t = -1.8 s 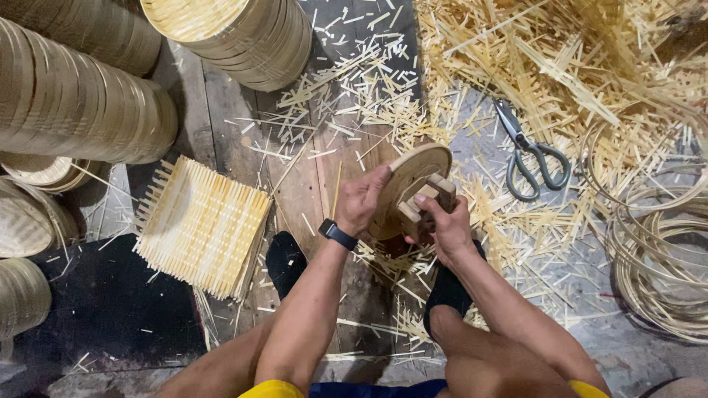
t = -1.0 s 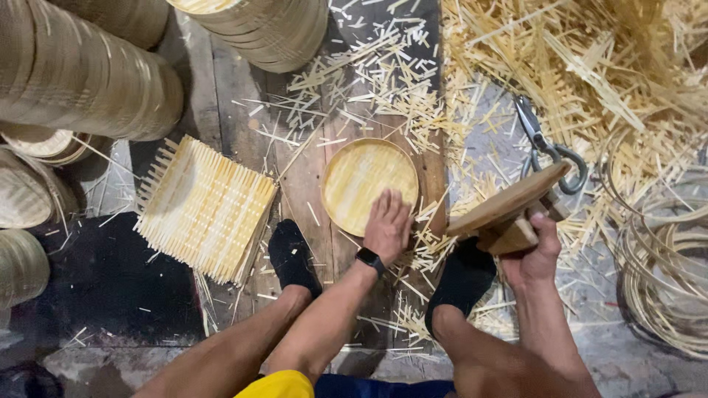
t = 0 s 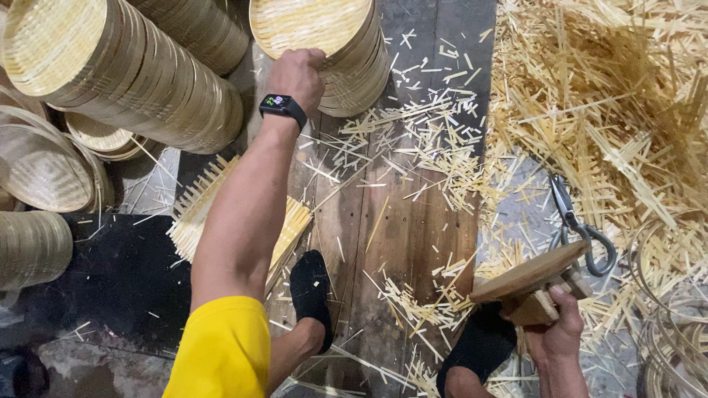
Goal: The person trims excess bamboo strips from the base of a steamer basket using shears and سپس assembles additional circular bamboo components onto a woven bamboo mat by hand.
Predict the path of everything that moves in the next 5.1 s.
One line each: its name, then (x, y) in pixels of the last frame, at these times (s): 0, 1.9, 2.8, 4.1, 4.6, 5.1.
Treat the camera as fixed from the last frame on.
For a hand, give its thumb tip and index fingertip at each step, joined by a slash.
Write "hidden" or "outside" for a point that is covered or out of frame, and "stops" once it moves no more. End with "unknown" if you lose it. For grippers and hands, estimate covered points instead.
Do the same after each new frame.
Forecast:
round woven bamboo tray: (310, 17) hidden outside stops
woven bamboo mat: (221, 216) (409, 230) (417, 227) (437, 231) stops
thin bamboo hoop: hidden hidden hidden outside (472, 394) (446, 276)
left hand: (301, 67)/(321, 65) (389, 281)/(405, 269) (383, 230)/(369, 218) (392, 266)/(442, 310) (411, 219)/(421, 280) (383, 167)/(384, 197)
right hand: (557, 291)/(539, 272) (493, 251)/(476, 248) (642, 271)/(658, 272) (442, 347)/(467, 339) (424, 299)/(443, 294) (581, 241)/(554, 290)

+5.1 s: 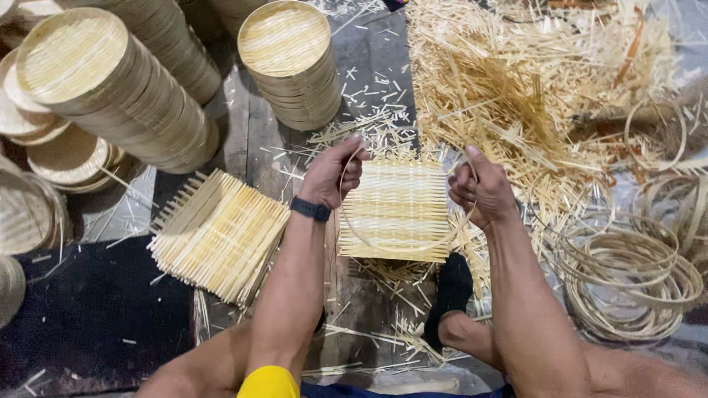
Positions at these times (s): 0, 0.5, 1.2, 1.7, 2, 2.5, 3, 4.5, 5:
round wooden mold with handle: hidden hidden hidden hidden hidden hidden hidden (393, 170) (390, 204)
woven bamboo mat: (394, 210) (394, 210) (394, 210) (394, 210) (394, 210) (394, 210) (385, 190) (407, 168) (402, 194)
thin bamboo hoop: (407, 199) (389, 189) (377, 209) (380, 211) (378, 214) (380, 214) (385, 208) hidden hidden
metal shears: (480, 190) (480, 190) (480, 190) (480, 190) (480, 190) (480, 190) (480, 190) (480, 190) (469, 200)
left hand: (355, 137)/(357, 159) (336, 144)/(341, 152) (336, 210)/(331, 205) (338, 215)/(333, 210) (338, 216)/(334, 212) (339, 219)/(335, 214) (355, 188)/(351, 180) (389, 196)/(398, 186) (406, 212)/(383, 178)
right hand: (471, 150)/(467, 185) (446, 173)/(442, 172) (418, 206)/(420, 202) (420, 207)/(424, 203) (417, 209)/(421, 205) (419, 209)/(423, 205) (377, 232)/(385, 199) (511, 204)/(523, 215) (473, 229)/(484, 217)

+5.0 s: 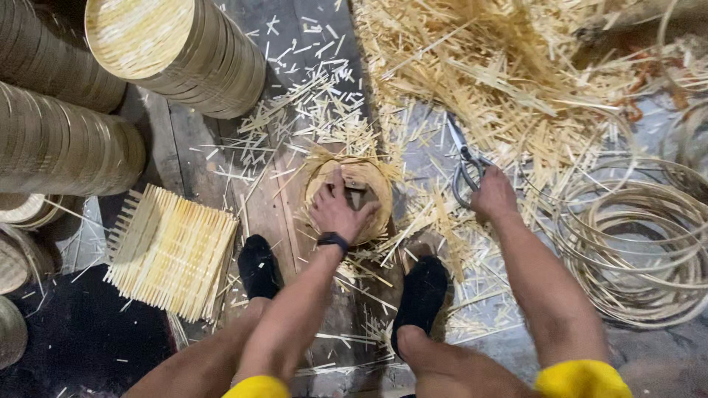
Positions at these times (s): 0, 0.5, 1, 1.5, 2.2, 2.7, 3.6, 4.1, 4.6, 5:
round wooden mold with handle: (350, 199) (357, 203) (356, 201) (362, 209) (358, 196) (360, 205) (353, 206) stops
woven bamboo mat: (350, 199) (357, 205) (356, 203) (360, 212) (357, 198) (358, 207) stops
metal shears: (468, 161) (444, 205) (420, 182) (416, 183) (409, 176) (413, 180) (414, 181) (402, 180) (401, 182) (408, 180)
left hand: (373, 205)/(336, 167) (364, 215)/(367, 174) (381, 211)/(356, 174) (376, 232)/(379, 188) (378, 213)/(344, 174) (364, 239)/(365, 185) (371, 227)/(373, 190) (365, 238)/(380, 213) (371, 222)/(351, 179) (366, 228)/(369, 189)
right hand: (476, 198)/(492, 178) (441, 219)/(460, 205) (425, 192)/(445, 182) (432, 191)/(450, 187) (421, 189)/(441, 181) (432, 187)/(446, 178) (423, 194)/(443, 187) (422, 191)/(435, 185) (423, 191)/(434, 183) (430, 189)/(440, 185)

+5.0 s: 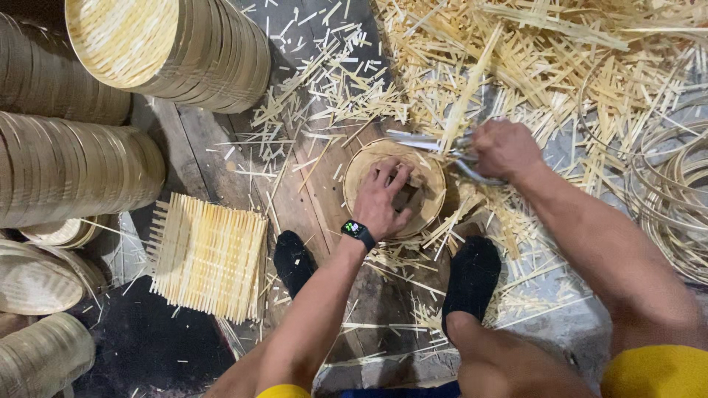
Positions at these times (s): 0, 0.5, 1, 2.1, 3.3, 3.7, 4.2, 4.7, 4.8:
round wooden mold with handle: (395, 188) (401, 195) (406, 200) (407, 198) (418, 192) (454, 190) (513, 176) (504, 183) (507, 184)
woven bamboo mat: (395, 188) (401, 195) (406, 200) (407, 198) (399, 191) (391, 199) (370, 196) (151, 17) (108, 27)
metal shears: (454, 149) (472, 165) (520, 136) (539, 130) stops
left hand: (409, 208)/(409, 165) (406, 186)/(394, 170) (400, 173)/(374, 161) (365, 189)/(357, 188) (365, 192)/(381, 207) (335, 189)/(349, 209) (413, 211)/(402, 187) (190, 86)/(202, 58) (149, 66)/(162, 54)
right hand: (479, 154)/(490, 149) (481, 180)/(506, 177) (518, 164)/(549, 152) (452, 198)/(455, 204) (406, 209)/(464, 165) (460, 191)/(472, 162) (541, 181)/(535, 155) (531, 189)/(530, 166) (532, 188)/(531, 166)

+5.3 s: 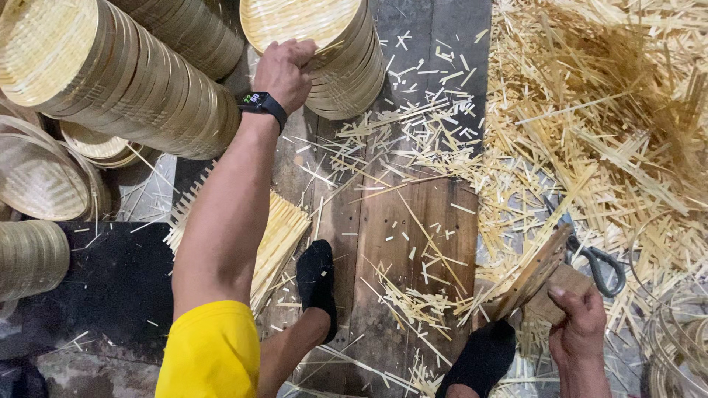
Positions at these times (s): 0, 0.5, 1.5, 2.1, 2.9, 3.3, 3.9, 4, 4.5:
round wooden mold with handle: (539, 279) (518, 277) (437, 228) (437, 228) (437, 228) (437, 228) (437, 228) (437, 228) hidden
woven bamboo mat: (301, 13) (304, 16) hidden hidden hidden hidden hidden hidden (316, 25)
woven bamboo mat: (241, 232) (241, 232) (241, 230) (262, 221) (268, 216) (270, 215) (207, 242) (240, 247) (451, 233)
left hand: (299, 65)/(306, 67) (293, 65)/(309, 73) (283, 254)/(257, 232) (293, 251)/(264, 222) (300, 234)/(264, 220) (240, 256)/(239, 261) (151, 250)/(140, 255) (193, 266)/(182, 267) (402, 212)/(381, 186)
right hand: (559, 291)/(568, 274) (534, 288)/(545, 267) (482, 277)/(472, 280) (485, 282)/(473, 283) (481, 285)/(473, 287) (486, 288)/(476, 290) (498, 282)/(488, 283) (508, 277)/(498, 278) (530, 249)/(508, 240)

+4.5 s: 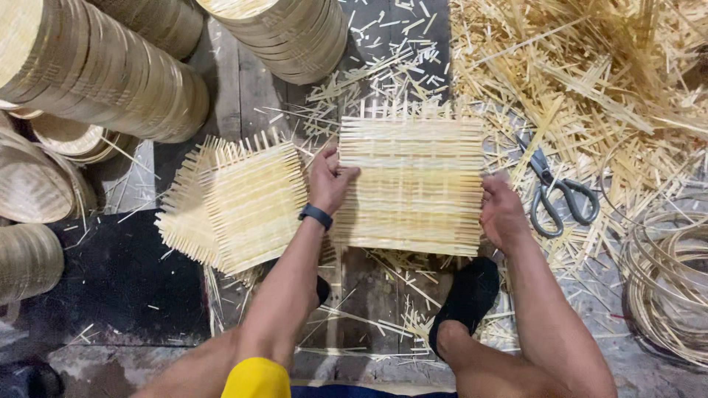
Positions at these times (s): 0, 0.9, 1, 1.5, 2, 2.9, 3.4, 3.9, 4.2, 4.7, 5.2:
thin bamboo hoop: hidden hidden (688, 166) outside (467, 246) (403, 251) (400, 239) (397, 191) stops
left hand: (359, 168)/(335, 145) (366, 184)/(353, 171) (361, 185)/(337, 170) (373, 163)/(368, 150) (377, 157)/(404, 178) (317, 172)/(343, 190) (335, 161)/(335, 184) (348, 182)/(347, 178) (351, 184)/(347, 181) stops
right hand: (480, 182)/(464, 180) (535, 181)/(553, 173) (579, 195)/(607, 188) outside (602, 190)/(588, 182) (461, 196)/(455, 191) (488, 184)/(485, 219) (452, 189)/(456, 182) (452, 190)/(456, 183) (455, 192)/(460, 188) (455, 194)/(460, 190)

